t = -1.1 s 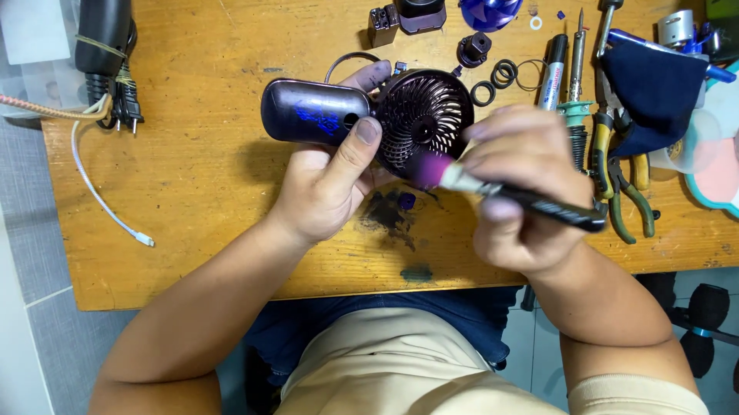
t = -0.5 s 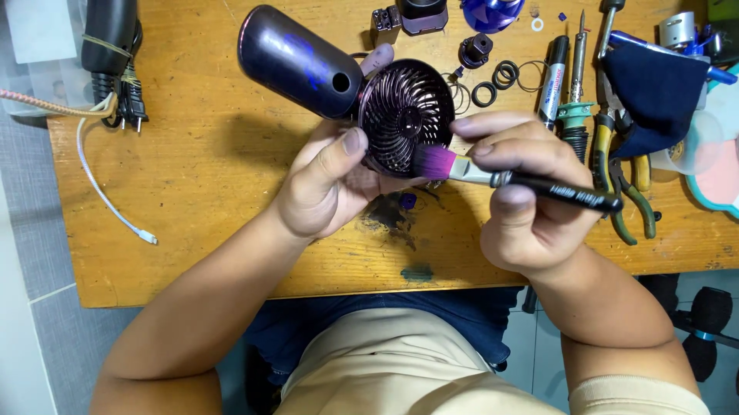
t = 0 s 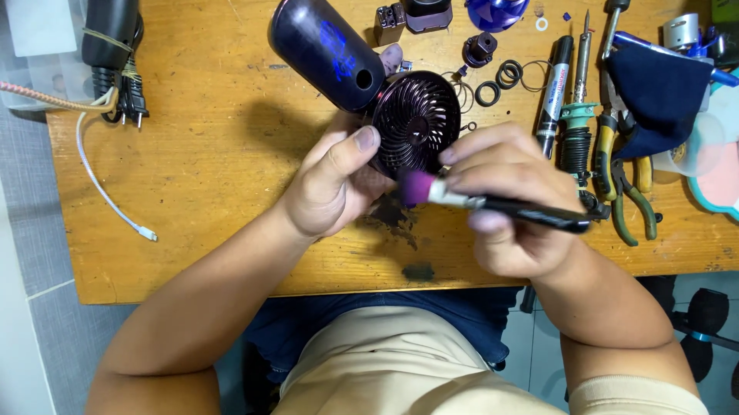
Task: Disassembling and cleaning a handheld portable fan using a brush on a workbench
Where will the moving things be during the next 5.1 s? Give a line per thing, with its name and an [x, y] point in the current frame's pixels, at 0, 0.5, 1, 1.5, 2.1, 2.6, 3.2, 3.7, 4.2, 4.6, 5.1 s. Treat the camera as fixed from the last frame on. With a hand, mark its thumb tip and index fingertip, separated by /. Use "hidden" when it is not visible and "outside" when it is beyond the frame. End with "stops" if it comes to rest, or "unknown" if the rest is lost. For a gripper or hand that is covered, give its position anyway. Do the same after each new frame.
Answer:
dark purple handheld fan body: [379, 95] [388, 104] [390, 101] [395, 105] [417, 122] [416, 118] [386, 68] [388, 76] [360, 161] [369, 174] [390, 214]
black-handled brush with purple bristles: [494, 205] [515, 190] [509, 199] [500, 195] [539, 179] [490, 184] [490, 183] [481, 145] [494, 216] [432, 231] [518, 160]
left hand: [375, 133]/[393, 63] [363, 124]/[412, 80] [361, 152]/[409, 82] [341, 125]/[415, 97] [356, 129]/[435, 135] [381, 133]/[430, 129] [397, 139]/[342, 28] [402, 136]/[329, 22] [297, 141]/[329, 39] [342, 111]/[390, 73] [374, 184]/[432, 115]
right hand: [488, 213]/[459, 181] [498, 205]/[472, 172] [496, 217]/[469, 189] [491, 208]/[462, 182] [524, 188]/[500, 156] [474, 192]/[469, 162] [481, 190]/[471, 157] [462, 145]/[451, 125] [467, 220]/[448, 190] [404, 242]/[395, 200] [490, 152]/[487, 131]

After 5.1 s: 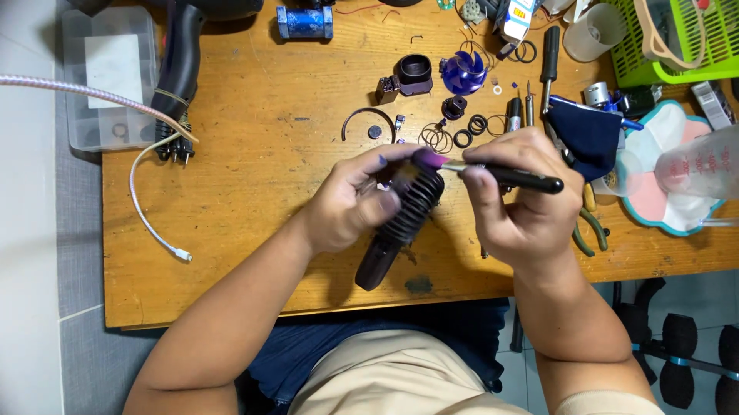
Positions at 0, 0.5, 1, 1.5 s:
dark purple handheld fan body: [402, 219] [360, 182] [320, 128] [313, 136]
black-handled brush with purple bristles: [491, 172] [461, 223] [479, 175] [479, 175]
left hand: [393, 192]/[428, 149] [330, 117]/[391, 109] [353, 122]/[311, 82] [342, 103]/[281, 62]
right hand: [472, 168]/[468, 156] [446, 226]/[438, 214] [479, 228]/[449, 181] outside/[495, 283]

